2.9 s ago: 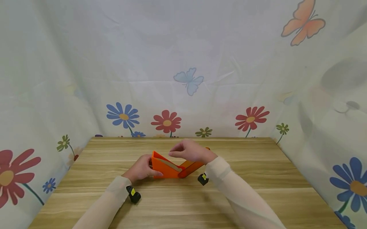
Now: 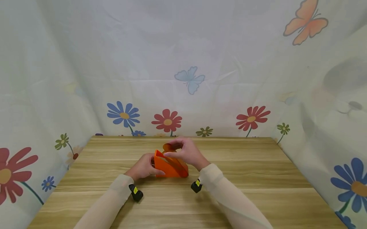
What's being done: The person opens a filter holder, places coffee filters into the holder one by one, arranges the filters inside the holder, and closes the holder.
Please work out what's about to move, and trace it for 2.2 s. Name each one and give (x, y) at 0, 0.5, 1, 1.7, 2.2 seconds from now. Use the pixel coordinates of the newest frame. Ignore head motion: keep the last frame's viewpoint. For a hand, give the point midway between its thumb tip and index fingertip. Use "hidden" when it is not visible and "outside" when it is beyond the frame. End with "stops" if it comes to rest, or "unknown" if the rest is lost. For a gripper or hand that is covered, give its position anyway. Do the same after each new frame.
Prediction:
right hand: (168, 148) (162, 151) (161, 153) stops

